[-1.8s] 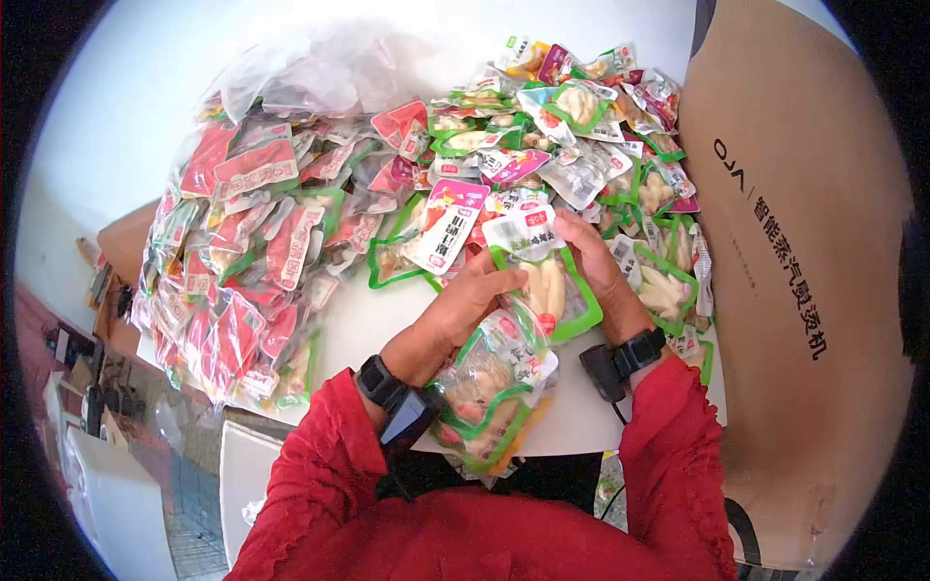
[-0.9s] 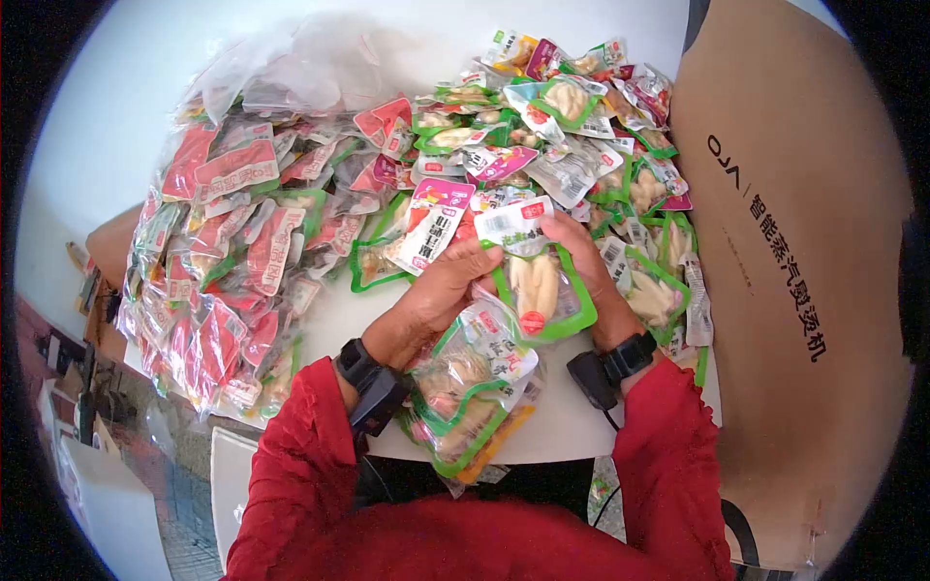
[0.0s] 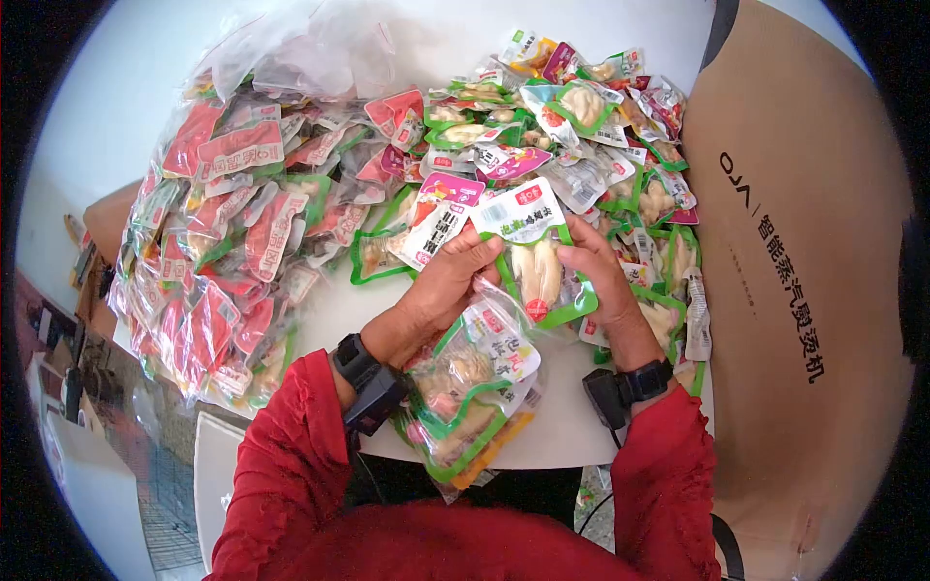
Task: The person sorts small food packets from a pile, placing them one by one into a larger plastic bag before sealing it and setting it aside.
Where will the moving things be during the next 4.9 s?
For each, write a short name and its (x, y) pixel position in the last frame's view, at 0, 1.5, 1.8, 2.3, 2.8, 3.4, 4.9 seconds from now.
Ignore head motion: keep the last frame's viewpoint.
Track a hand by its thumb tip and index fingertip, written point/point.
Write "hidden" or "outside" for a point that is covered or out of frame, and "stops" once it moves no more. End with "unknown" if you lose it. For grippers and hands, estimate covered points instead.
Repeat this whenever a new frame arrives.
left hand: (498, 237)/(500, 255) (495, 234)/(499, 258) (497, 237)/(503, 248) (514, 246)/(527, 244) (532, 268)/(549, 264) (527, 266)/(545, 274) (531, 268)/(525, 260)
right hand: (564, 246)/(543, 226) (565, 248)/(549, 217) (570, 245)/(554, 218) (541, 257)/(521, 248) (569, 234)/(558, 224) (582, 230)/(568, 215) (569, 239)/(561, 215)

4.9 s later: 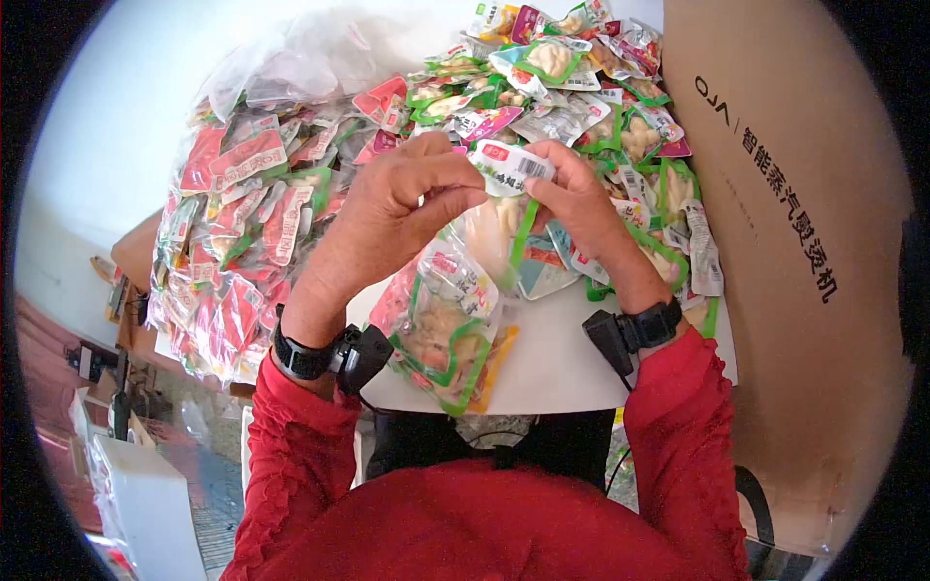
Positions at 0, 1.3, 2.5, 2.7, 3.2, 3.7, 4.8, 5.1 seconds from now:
clear zip bag of snack packets: (448, 312) (341, 431) (313, 384) (343, 382) (376, 328) (404, 306) (374, 353) (384, 342)
green and white chicken wing packet: (501, 211) (360, 293) (289, 385) (323, 397) (347, 356) (416, 347) (352, 394) (362, 385)
left hand: (474, 200)/(468, 194) (305, 358)/(291, 336) (240, 279)/(245, 266) (286, 326)/(287, 297) (346, 257)/(369, 201) (344, 223)/(351, 210) (315, 258)/(337, 234) (329, 269)/(333, 258)
right hand: (532, 178)/(524, 158) (400, 244)/(361, 204) (398, 326)/(395, 301) (450, 264)/(423, 255) (434, 216)/(417, 224) (455, 203)/(438, 189) (434, 244)/(404, 241) (481, 235)/(444, 230)

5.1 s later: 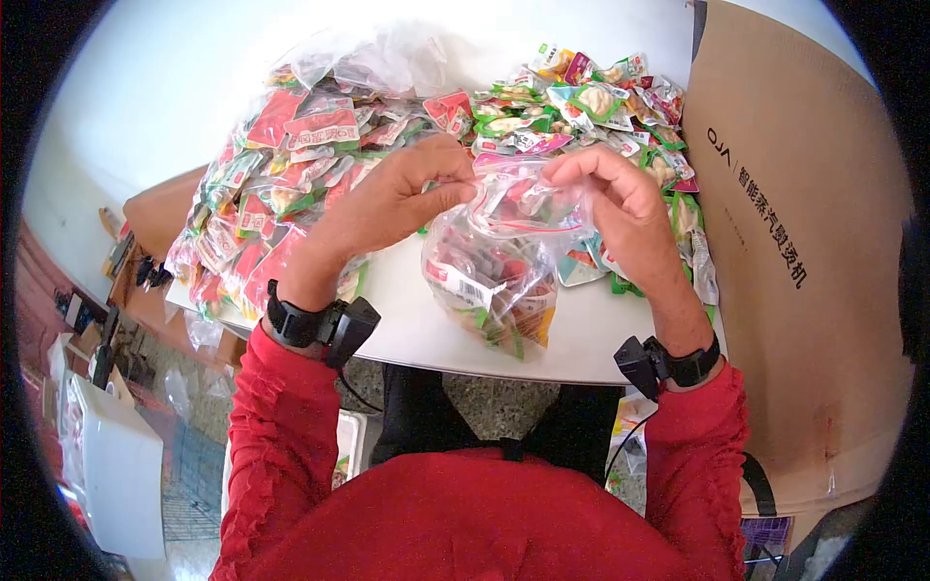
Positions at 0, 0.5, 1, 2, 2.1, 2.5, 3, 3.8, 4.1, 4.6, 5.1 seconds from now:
clear zip bag of snack packets: (497, 261) (503, 259) (480, 258) (504, 280) (506, 274) (504, 284) (498, 286) (532, 293) (532, 307) (535, 305) (532, 316)
green and white chicken wing packet: (468, 298) (505, 304) hidden hidden hidden hidden hidden hidden hidden hidden hidden
green and white chicken wing packet: hidden hidden (660, 270) (660, 270) (660, 270) (660, 270) (646, 257) (643, 247) (556, 178) (533, 192) (538, 194)
left hand: (466, 198)/(468, 193) (483, 158)/(475, 163) (508, 121)/(506, 124) (515, 199)/(525, 187) (518, 170)/(532, 170) (537, 186)/(533, 200) (528, 202)/(542, 199) (546, 178)/(566, 189) (536, 184)/(549, 183) (528, 196)/(537, 190) (530, 205)/(536, 196)
right hand: (580, 194)/(563, 184) (570, 183)/(557, 171) (508, 266)/(527, 183) (565, 245)/(558, 188) (568, 237)/(561, 187) (524, 293)/(509, 251) (655, 276)/(663, 236) (651, 264)/(660, 231) (578, 179)/(572, 175) (550, 198)/(542, 192) (552, 196)/(538, 196)

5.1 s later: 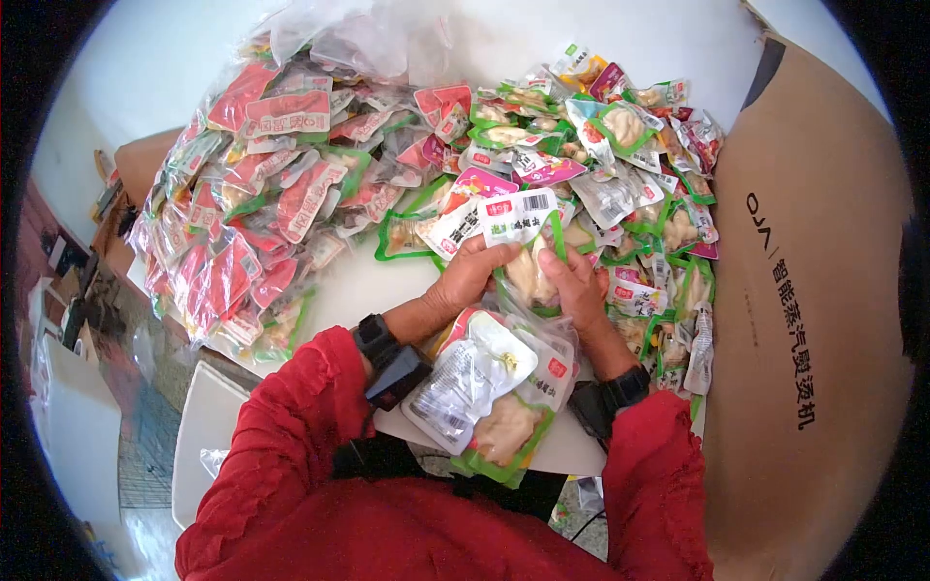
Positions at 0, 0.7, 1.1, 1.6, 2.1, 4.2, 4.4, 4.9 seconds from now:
left hand: (515, 253)/(525, 240) (507, 245)/(518, 237) (493, 223)/(520, 228) (484, 213)/(518, 232) (524, 272)/(537, 235) (506, 277)/(529, 246) (508, 268)/(527, 245) (498, 222)/(534, 241)
right hand: (544, 251)/(526, 243) (539, 258)/(525, 252) (538, 259)/(523, 252) (538, 259)/(523, 250) (562, 242)/(540, 237) (558, 244)/(537, 235) stops

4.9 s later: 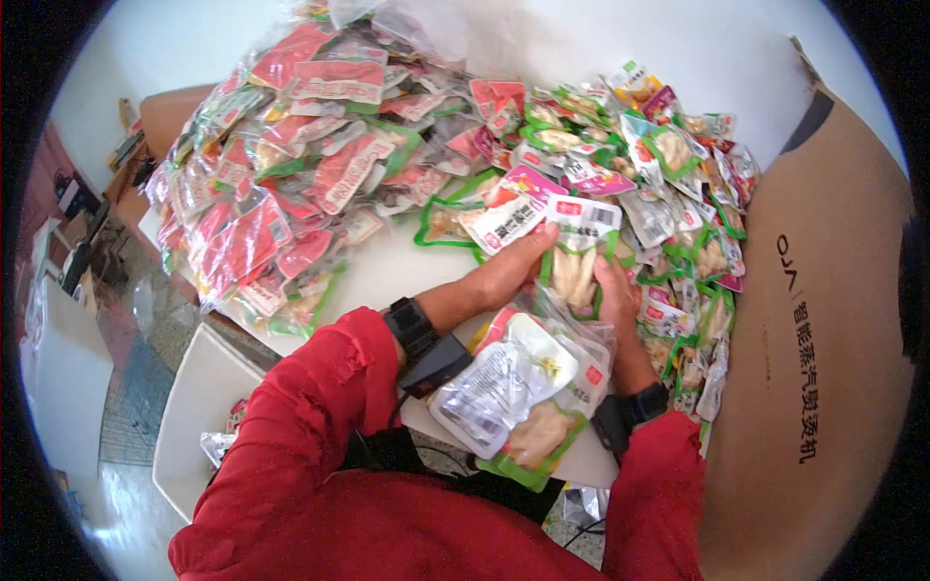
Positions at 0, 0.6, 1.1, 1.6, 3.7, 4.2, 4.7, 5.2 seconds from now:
clear zip bag of snack packets: (523, 389) (528, 389) (523, 389) (532, 396) (532, 396) (532, 396) (533, 397) (550, 388)
green and white chicken wing packet: (578, 254) (579, 255) (582, 251) (599, 262) (603, 260) (606, 257) (614, 268) (653, 242)
left hand: (552, 225)/(581, 249) (564, 259)/(575, 252) (563, 257)/(577, 250) (580, 264)/(584, 264) (580, 272)/(585, 270) (579, 271)/(582, 278) (582, 275)/(586, 284) (588, 277)/(595, 268)
right hand: (600, 259)/(584, 241) (603, 260)/(585, 245) (604, 258)/(590, 250) (604, 265)/(617, 246) (640, 238)/(636, 241) (645, 237)/(638, 239) (644, 238)/(638, 237) (692, 228)/(691, 217)

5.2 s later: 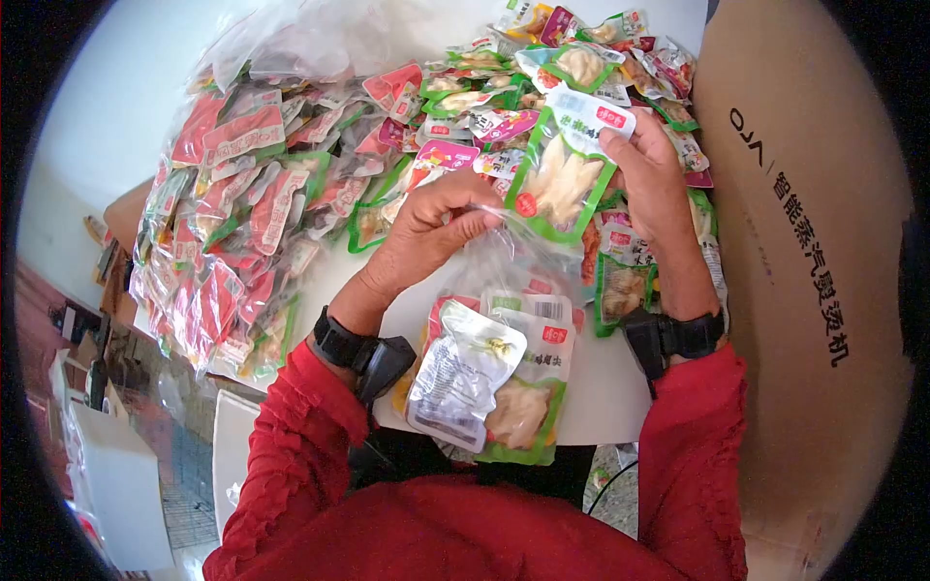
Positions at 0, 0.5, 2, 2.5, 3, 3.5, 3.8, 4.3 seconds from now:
clear zip bag of snack packets: (491, 356) (479, 348) (476, 336) (482, 345) (505, 360) (506, 358) (503, 368) (507, 358)
green and white chicken wing packet: (567, 164) (547, 153) (473, 272) (475, 275) hidden hidden hidden hidden
small green-edged snack packet: hidden hidden (523, 176) (523, 176) (503, 194) (510, 162) (524, 208) (497, 174)
left hand: (494, 227)/(499, 215) (485, 202)/(489, 187) (490, 179)/(489, 173) (504, 206)/(503, 221) (530, 259)/(528, 264) (477, 183)/(524, 222) (515, 218)/(526, 194) (492, 202)/(490, 195)
right hand: (604, 132)/(601, 121) (587, 137)/(582, 117) (491, 251)/(477, 242) (532, 246)/(525, 242) (543, 196)/(527, 173) (583, 135)/(575, 161) (564, 150)/(572, 179) (538, 185)/(534, 151)

